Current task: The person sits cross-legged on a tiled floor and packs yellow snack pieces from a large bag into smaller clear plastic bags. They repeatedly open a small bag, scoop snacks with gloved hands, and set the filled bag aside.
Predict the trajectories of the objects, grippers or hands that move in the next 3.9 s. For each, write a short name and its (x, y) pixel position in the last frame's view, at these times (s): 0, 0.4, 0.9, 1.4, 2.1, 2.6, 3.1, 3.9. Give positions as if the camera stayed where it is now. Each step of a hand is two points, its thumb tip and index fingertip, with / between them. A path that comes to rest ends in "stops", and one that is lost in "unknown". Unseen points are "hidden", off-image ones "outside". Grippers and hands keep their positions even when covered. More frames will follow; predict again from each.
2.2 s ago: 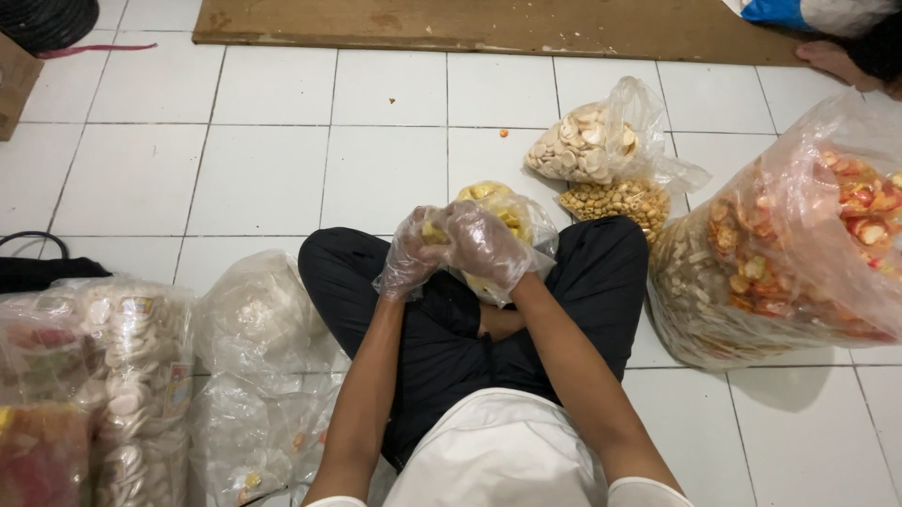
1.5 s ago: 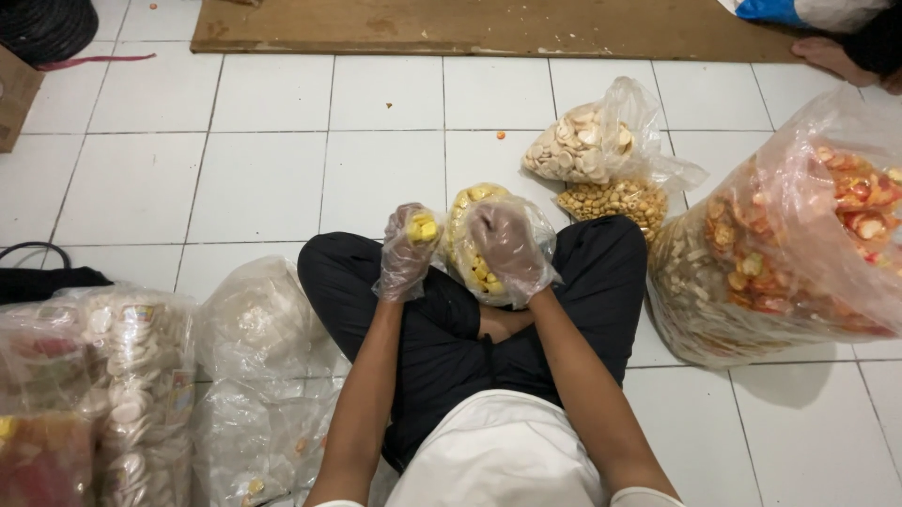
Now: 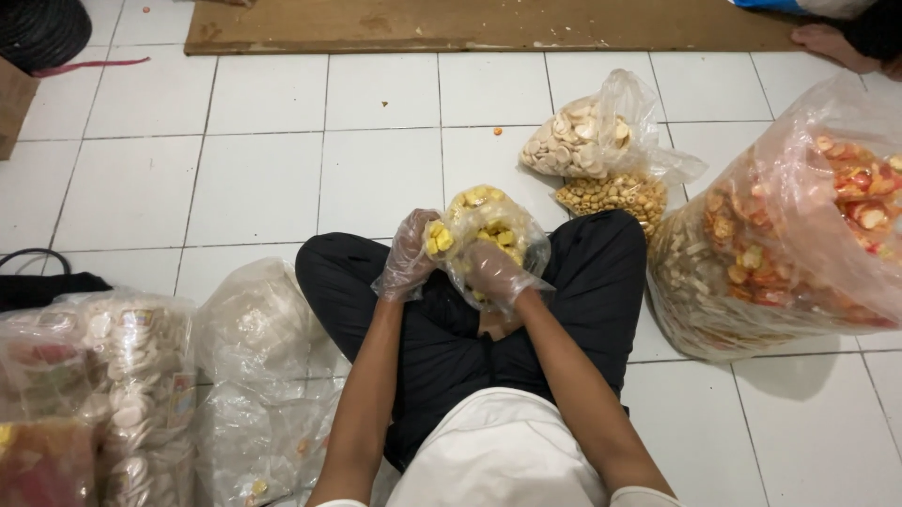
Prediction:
left hand: (458, 248)/(443, 223) (459, 249)/(445, 225) (459, 249)/(444, 223) (457, 250)/(446, 227) (436, 236)/(445, 227) (455, 249)/(451, 237) stops
right hand: (461, 274)/(467, 263) (485, 241)/(484, 232) (457, 232)/(448, 207) (449, 239)/(445, 222) (488, 251)/(490, 241) (483, 258)/(480, 247) (462, 226)/(467, 210) (443, 231)/(439, 225)

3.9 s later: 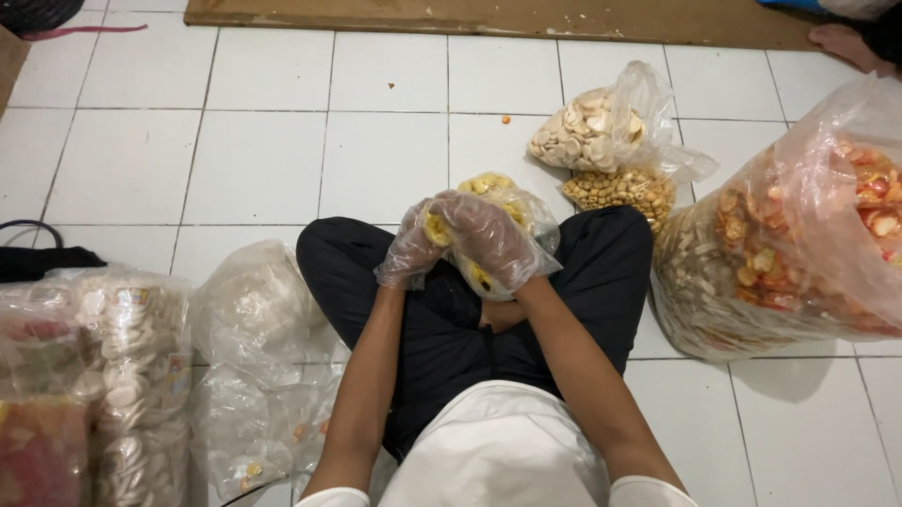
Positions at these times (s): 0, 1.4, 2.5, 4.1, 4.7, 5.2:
small clear plastic snack bag: (437, 227) (439, 221) (429, 218) (444, 259) (488, 228) (708, 243)
left hand: (464, 232)/(460, 223) (463, 241)/(458, 208) (456, 233)/(449, 202) (427, 214)/(439, 205) (471, 176)/(482, 197) (740, 225)/(740, 201)
right hand: (450, 219)/(447, 213) (438, 222)/(444, 210) (450, 226)/(450, 211) (451, 226)/(452, 222) (485, 241)/(491, 187) (693, 251)/(727, 210)

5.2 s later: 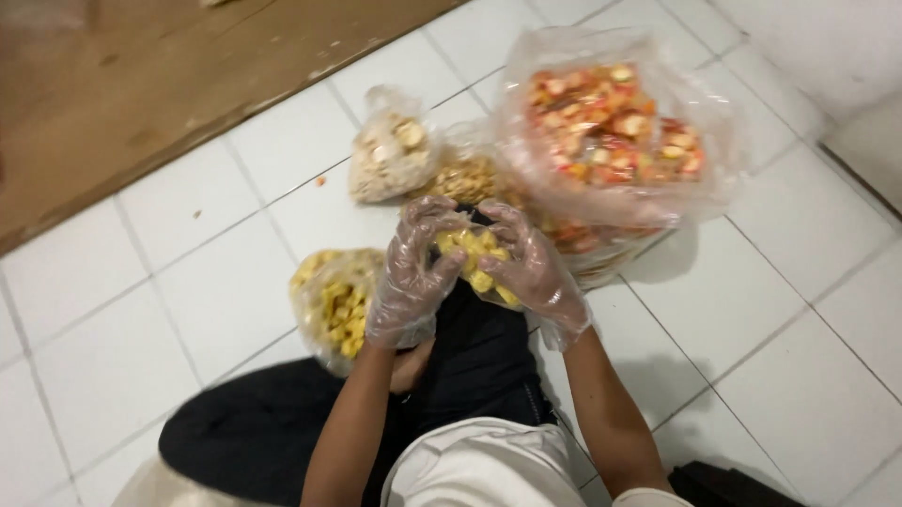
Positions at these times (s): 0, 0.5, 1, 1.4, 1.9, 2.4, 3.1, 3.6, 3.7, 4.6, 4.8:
small clear plastic snack bag: (476, 259) (658, 242) (699, 145) (627, 184) (567, 217) stops
left hand: (466, 255)/(462, 227) (664, 191)/(666, 195) (665, 143)/(649, 96) (546, 165)/(581, 180) (581, 171)/(593, 178) (560, 177)/(563, 176) (218, 364)/(213, 353) outside outside (223, 488)/(228, 488) outside
right hand: (476, 266)/(486, 210) (625, 229)/(644, 156) (683, 125)/(704, 80) (626, 202)/(602, 167) (632, 211)/(612, 181) (622, 177)/(620, 173) (261, 332)/(256, 326) outside outside (278, 460)/(274, 455) outside

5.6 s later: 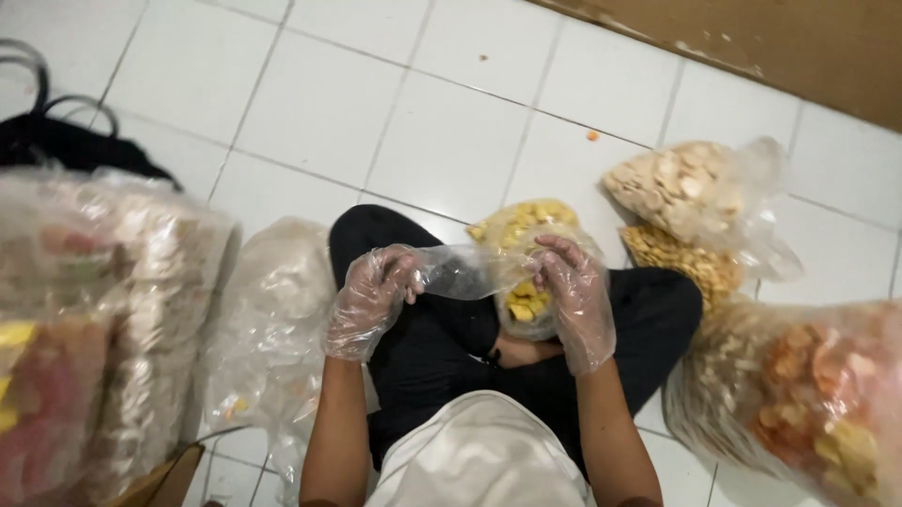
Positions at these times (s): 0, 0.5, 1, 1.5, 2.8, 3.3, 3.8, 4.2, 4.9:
small clear plastic snack bag: (469, 270) (569, 281) (561, 277) (581, 293) (553, 331) (507, 288) (486, 270) (483, 255) (503, 263)
left hand: (415, 259)/(422, 271) (522, 259)/(521, 275) (526, 261)/(514, 244) (593, 294)/(581, 293) (584, 367)/(603, 321) (527, 304)/(521, 279) (504, 289)/(494, 254) (480, 259)/(474, 233) (503, 306)/(515, 263)
right hand: (539, 256)/(534, 243) (621, 296)/(620, 295) (617, 298)/(609, 294) (606, 303)/(612, 300) (565, 355)/(570, 335) (593, 337)/(586, 328) (542, 287)/(540, 274) (475, 289)/(499, 276) (516, 285)/(524, 273)

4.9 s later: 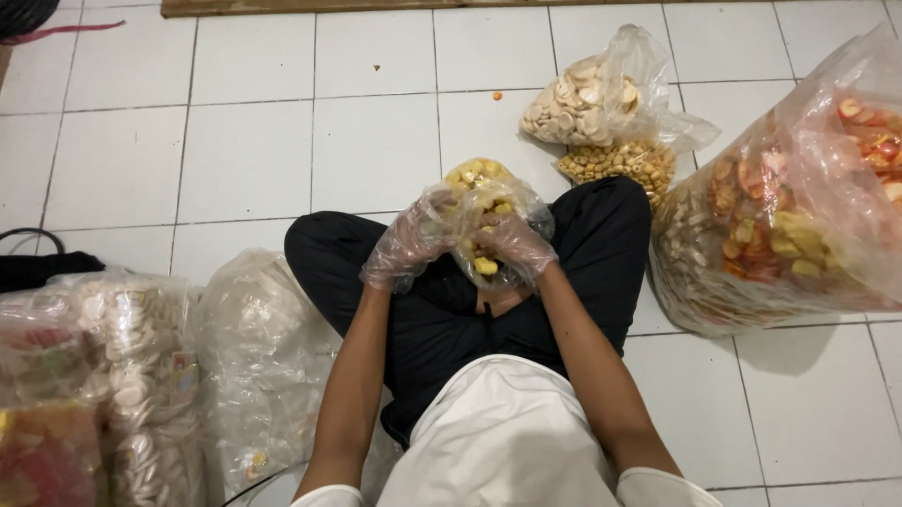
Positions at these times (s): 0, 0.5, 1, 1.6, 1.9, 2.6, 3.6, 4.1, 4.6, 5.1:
small clear plastic snack bag: (445, 213) (443, 216) (446, 220) (438, 219) (430, 227) (437, 219) stops
left hand: (461, 252)/(456, 209) (453, 248)/(447, 212) (448, 240)/(443, 221) (451, 244)/(448, 210) (451, 239)/(450, 208) (456, 237)/(438, 203) (460, 233)/(442, 200) (458, 233)/(443, 202) (452, 237)/(441, 211) (449, 241)/(441, 217)
right hand: (471, 235)/(476, 225) (490, 221)/(496, 229) (464, 216)/(464, 198) (448, 217)/(447, 186) (442, 252)/(450, 227) (457, 226)/(465, 224) (472, 270)/(483, 266) (478, 277)/(485, 271) (496, 231)/(496, 209) (444, 218)/(447, 205)

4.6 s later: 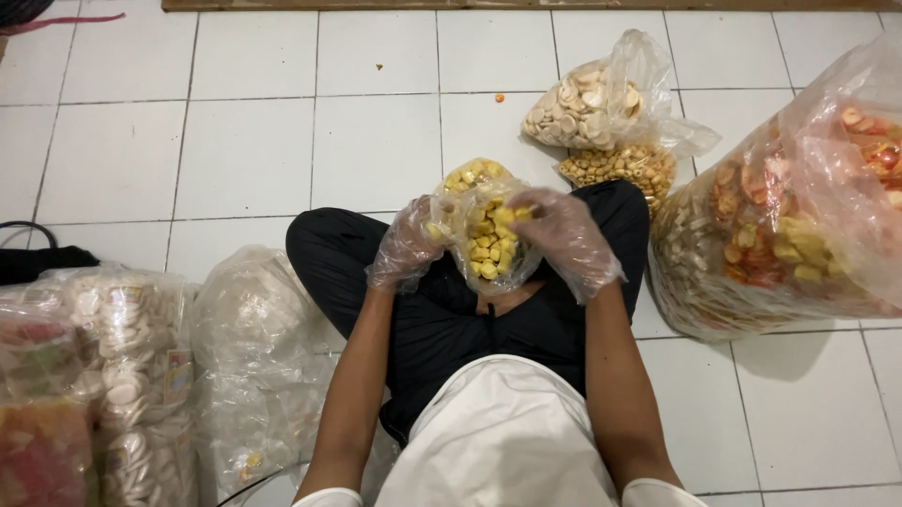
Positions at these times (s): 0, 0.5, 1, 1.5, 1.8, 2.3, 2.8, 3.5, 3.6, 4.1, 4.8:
small clear plastic snack bag: (440, 224) (441, 217) (438, 217) (439, 220) (436, 225) (439, 226) (425, 211) (435, 217) stops
right hand: (501, 228)/(501, 206) (449, 214)/(452, 201) (442, 213)/(443, 202) (460, 218)/(450, 200) (470, 254)/(462, 230) (440, 237)/(445, 221) (474, 280)/(479, 269) (478, 245)/(481, 223) (485, 232)/(486, 223) (502, 218)/(501, 194) (450, 217)/(440, 189)

